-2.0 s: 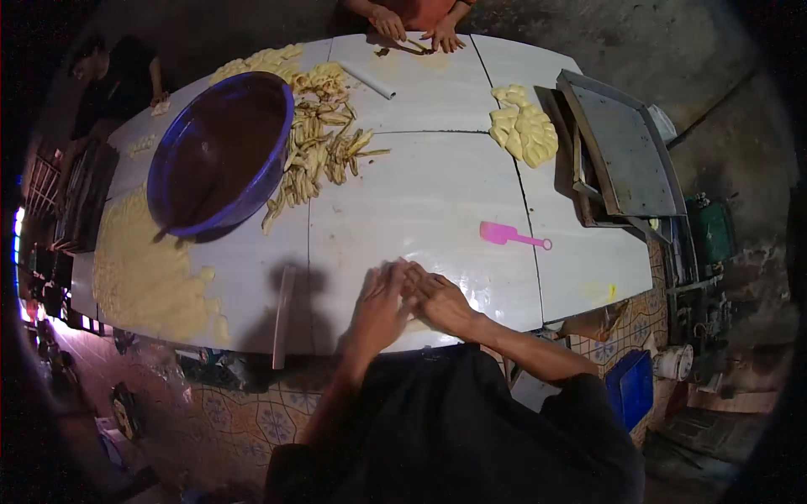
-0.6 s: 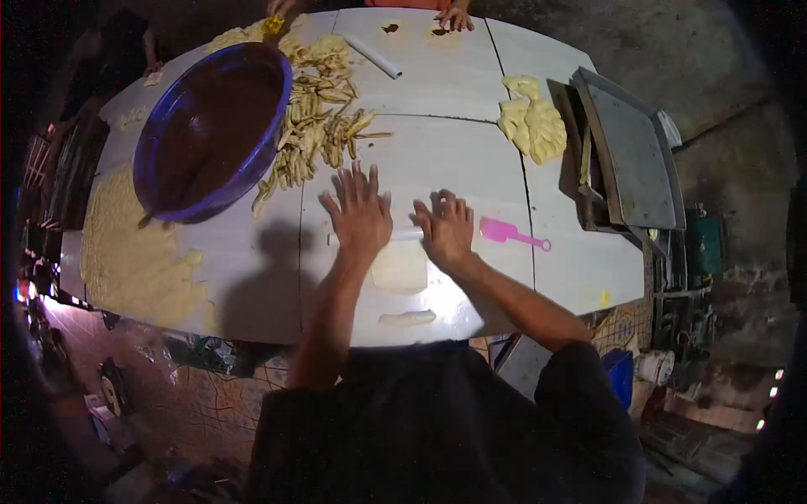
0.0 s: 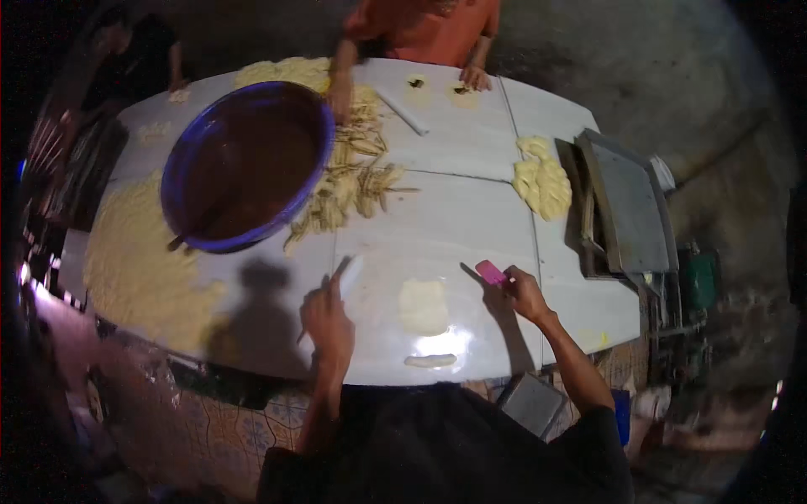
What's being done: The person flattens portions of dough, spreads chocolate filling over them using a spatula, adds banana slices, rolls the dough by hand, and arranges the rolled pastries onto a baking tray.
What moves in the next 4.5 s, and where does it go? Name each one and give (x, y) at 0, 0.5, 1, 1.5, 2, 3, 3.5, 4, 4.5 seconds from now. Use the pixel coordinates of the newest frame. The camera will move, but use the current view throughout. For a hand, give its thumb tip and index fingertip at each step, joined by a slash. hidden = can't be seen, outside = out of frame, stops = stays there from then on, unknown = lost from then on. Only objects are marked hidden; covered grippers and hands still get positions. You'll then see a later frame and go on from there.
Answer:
pink plastic spatula: (496, 275) (274, 222) (276, 208) (405, 269) (451, 328) (509, 287) stops
white pipe rolling pin: (337, 290) (297, 345) (295, 336) (292, 336) stops
banana slice: hidden hidden hidden hidden hidden (378, 212) (418, 294) (418, 312) hidden
left hand: (338, 300)/(331, 272) (305, 344)/(304, 331) (306, 331)/(297, 318) (300, 339)/(292, 316) (291, 337)/(283, 316) (300, 343)/(288, 322) (402, 303)/(405, 285) (403, 314)/(407, 304) (400, 308)/(405, 298)
right hand: (503, 284)/(503, 276) (275, 203)/(270, 203) (277, 195)/(280, 194) (423, 259)/(397, 264) (453, 335)/(454, 323) (380, 212)/(378, 213) (440, 292)/(435, 288) (435, 318)/(428, 309) (439, 307)/(432, 298)

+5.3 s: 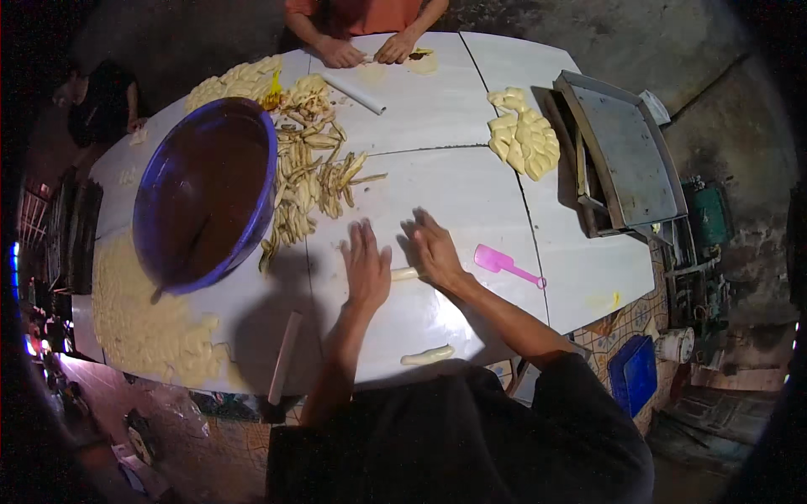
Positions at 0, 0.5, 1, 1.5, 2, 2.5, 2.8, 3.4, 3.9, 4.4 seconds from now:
rolled dough pastry: (427, 357) (427, 358) (461, 338) (603, 183) (618, 194) stops
pale dough portion: (403, 273) (423, 348) (469, 329) (609, 180) (622, 191) stops
pale dough portion: hidden hidden hidden hidden hidden hidden hidden (241, 365) (312, 354) (411, 331)
pale dough portion: hidden hidden hidden hidden hidden hidden hidden (220, 313) (419, 266) (513, 225)
left hand: (385, 250)/(363, 222) (401, 359)/(403, 330) (401, 331)/(387, 299) (372, 319)/(376, 311) (334, 338)/(323, 323) (333, 349)/(320, 339) (357, 350)/(341, 333) (251, 359)/(230, 357) (253, 366)/(255, 340) (394, 323)/(393, 299)
right hand: (409, 236)/(407, 218) (447, 350)/(428, 333) (474, 312)/(450, 312) (615, 180)/(622, 172) (589, 297)/(607, 291) (382, 327)/(378, 294) (393, 280)/(398, 244) (223, 315)/(206, 299) (404, 276)/(399, 258) (462, 296)/(459, 278)

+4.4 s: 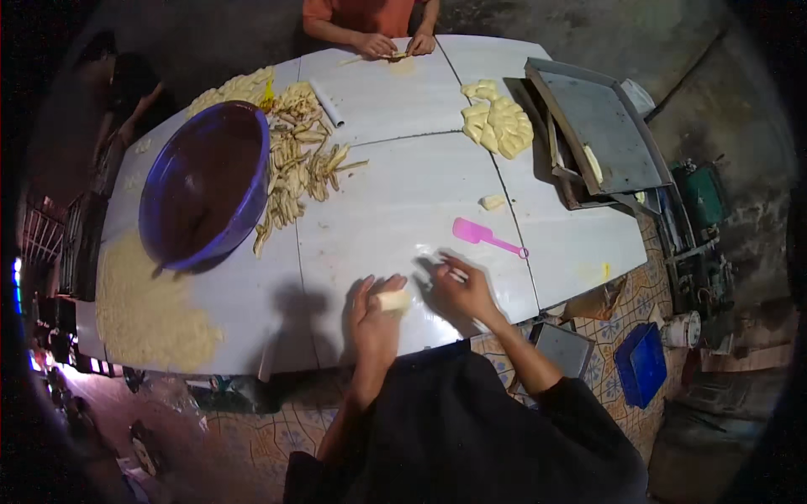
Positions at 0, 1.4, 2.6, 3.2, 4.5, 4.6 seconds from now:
pink plastic spatula: (483, 234) (483, 234) (462, 234) (239, 223) (474, 248) (471, 241)
white pipe rolling pin: (271, 340) (400, 281) (314, 276) (291, 332) (289, 324) (288, 322)
pale dough portion: (392, 300) (405, 293) (404, 277) stops
left hand: (375, 293)/(374, 273) (379, 300)/(383, 281) (321, 288)/(308, 258) (302, 334)/(291, 323) (290, 337)/(275, 318) (295, 325)/(281, 304)
right hand: (441, 266)/(437, 251) (426, 282)/(419, 266) (473, 241)/(476, 230) (247, 208)/(246, 209) (475, 255)/(472, 246) (486, 238)/(485, 228)

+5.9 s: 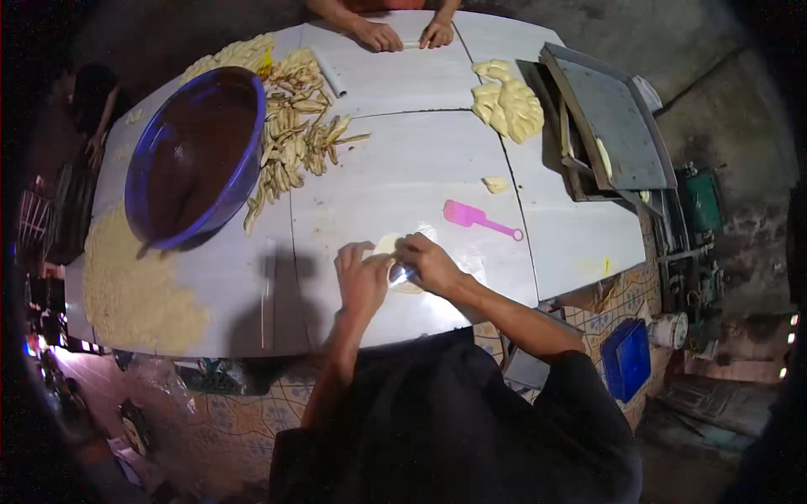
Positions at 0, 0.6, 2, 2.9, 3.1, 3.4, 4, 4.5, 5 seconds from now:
pink plastic spatula: (474, 217) (474, 217) (474, 217) (474, 217) (474, 217) (474, 217) (474, 217) (474, 217) (454, 200)
white pipe rolling pin: (267, 297) (267, 297) (267, 297) (267, 297) (267, 297) (267, 297) (398, 290) (390, 222) (328, 228)
pale dough portion: (400, 265) (395, 256) (404, 309) (411, 319) stops
pale dough portion: (496, 184) (496, 184) (496, 184) (395, 262) (400, 263) (382, 266) (396, 263) stops
left hand: (386, 264)/(388, 254) (381, 262)/(380, 256) (392, 317)/(393, 296) (371, 270)/(361, 248) (418, 291)/(394, 251) (295, 300)/(269, 293) (365, 302)/(358, 282) (364, 175)/(341, 152) (334, 252)/(329, 215)
right hand: (405, 267)/(396, 254) (415, 257)/(410, 250) (425, 306)/(412, 298) (418, 265)/(413, 242) (411, 287)/(403, 259) (413, 281)/(404, 259) (433, 292)/(431, 273) (418, 198)/(418, 185) (468, 205)/(473, 201)

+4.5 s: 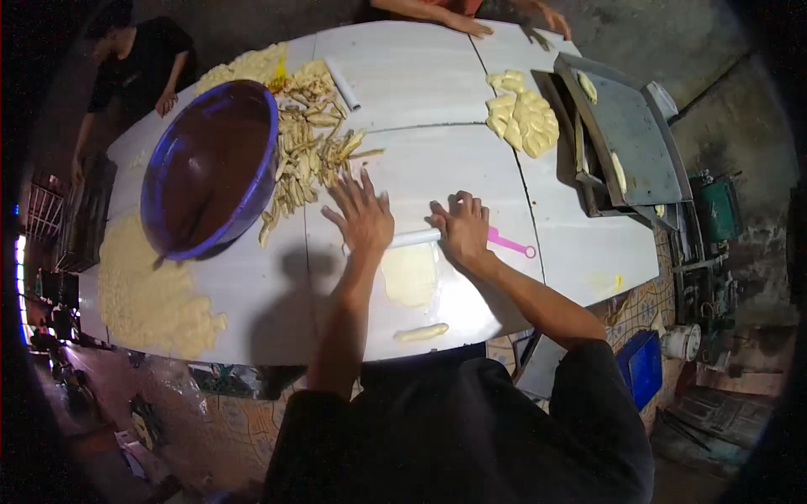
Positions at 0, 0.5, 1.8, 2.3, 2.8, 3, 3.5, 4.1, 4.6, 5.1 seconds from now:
pink plastic spatula: (497, 238) (470, 219) (419, 284) (490, 263) (523, 227) stops
white pipe rolling pin: (406, 239) (345, 244) (291, 317) (291, 318) (300, 319) (294, 320) (290, 316) (296, 320) (344, 321) (344, 321)
banana slice: hidden hidden hidden hidden hidden (281, 230) (309, 234) (354, 251) (395, 266) (412, 283)
left hand: (382, 192)/(359, 168) (351, 266)/(347, 231) (301, 322)/(286, 298) (305, 313)/(293, 295) (316, 330)/(295, 308) (311, 330)/(290, 308) (303, 323)/(288, 302) (312, 326)/(293, 306) (386, 275)/(385, 256) (397, 283)/(400, 276)
right hand: (434, 215)/(435, 202) (484, 222)/(489, 218) (440, 294)/(424, 272) (498, 267)/(492, 257) (287, 230)/(284, 218) (281, 228)/(279, 221) (307, 238)/(305, 232) (297, 222)/(300, 217) (411, 265)/(403, 259) (426, 283)/(419, 275)

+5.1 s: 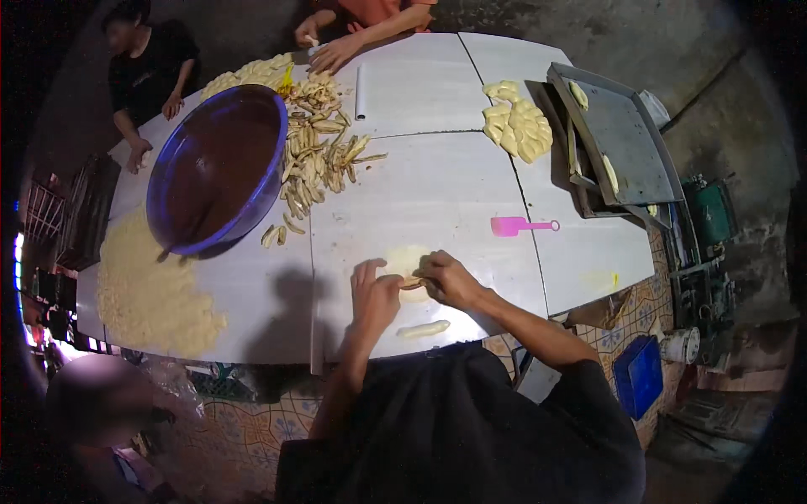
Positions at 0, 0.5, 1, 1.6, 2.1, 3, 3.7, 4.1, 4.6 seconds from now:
white pipe rolling pin: (319, 324) (319, 324) (319, 324) (319, 324) (319, 324) (319, 324) (302, 317) stops
pale dough portion: (422, 329) (422, 329) (422, 329) (422, 329) (423, 330) (636, 147) (627, 178) stops
pale dough portion: (410, 273) (412, 266) (412, 263) (404, 245) (420, 321) (642, 147) (631, 175) stops
left hand: (396, 282)/(399, 276) (393, 274)/(397, 270) (397, 286)/(391, 263) (399, 254)/(394, 224) (406, 336)/(407, 309) (372, 306)/(369, 292) (367, 319)/(358, 295) (304, 319)/(283, 302) (236, 341)/(211, 322)
right hand: (425, 282)/(419, 273) (434, 265)/(427, 259) (431, 275)/(432, 255) (414, 250)/(411, 233) (441, 330)/(428, 298) (634, 149)/(636, 143) (585, 283)/(592, 276) (355, 309)/(348, 275) (231, 321)/(223, 304)

